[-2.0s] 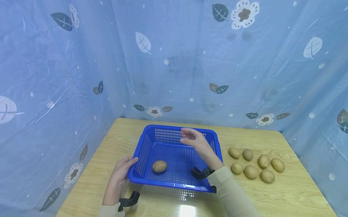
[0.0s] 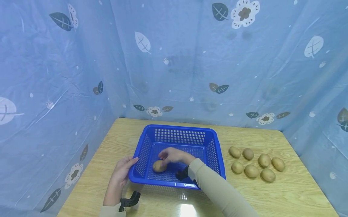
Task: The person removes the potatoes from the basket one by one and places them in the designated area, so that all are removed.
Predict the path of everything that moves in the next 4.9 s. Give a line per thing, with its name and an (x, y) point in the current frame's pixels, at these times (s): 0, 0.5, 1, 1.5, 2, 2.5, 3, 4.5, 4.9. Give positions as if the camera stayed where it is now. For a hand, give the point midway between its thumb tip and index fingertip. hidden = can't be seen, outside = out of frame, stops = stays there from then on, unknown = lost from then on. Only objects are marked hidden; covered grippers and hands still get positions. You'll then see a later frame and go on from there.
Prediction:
brown oval potato: (160, 166) (159, 166) (160, 167) (159, 167) (159, 166) (160, 166) (161, 161) (172, 134) (180, 132)
right hand: (160, 163) (160, 166) (160, 167) (160, 170) (160, 169) (161, 168) (161, 164) (172, 133) (179, 131)

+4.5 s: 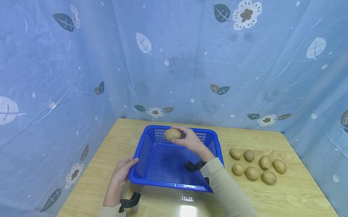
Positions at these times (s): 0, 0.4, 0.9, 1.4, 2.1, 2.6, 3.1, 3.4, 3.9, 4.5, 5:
brown oval potato: (173, 135) (181, 133) (193, 133) (213, 136) (243, 143) (260, 156) (278, 164) (285, 170) (286, 176) (285, 180) (285, 180)
right hand: (172, 134) (179, 133) (193, 132) (213, 134) (244, 142) (261, 154) (279, 162) (286, 167) (288, 174) (287, 177) (288, 177)

